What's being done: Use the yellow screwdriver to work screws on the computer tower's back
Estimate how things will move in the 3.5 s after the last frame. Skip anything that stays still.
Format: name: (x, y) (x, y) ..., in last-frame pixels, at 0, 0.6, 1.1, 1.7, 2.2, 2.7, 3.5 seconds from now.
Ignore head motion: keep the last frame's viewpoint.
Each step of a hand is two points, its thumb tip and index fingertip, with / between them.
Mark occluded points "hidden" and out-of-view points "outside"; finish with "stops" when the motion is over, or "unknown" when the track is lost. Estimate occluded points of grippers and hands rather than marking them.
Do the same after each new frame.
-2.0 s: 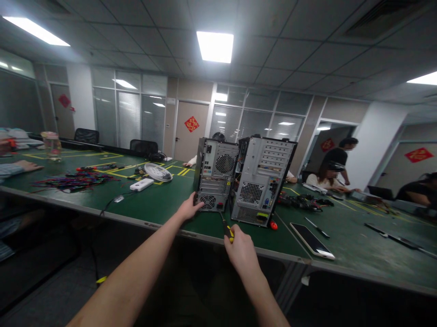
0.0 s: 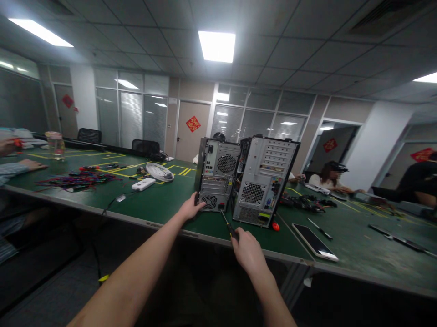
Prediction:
right hand: (234, 238)/(234, 235) (234, 238)/(234, 235) (234, 237)/(234, 235) (234, 230)/(234, 226) stops

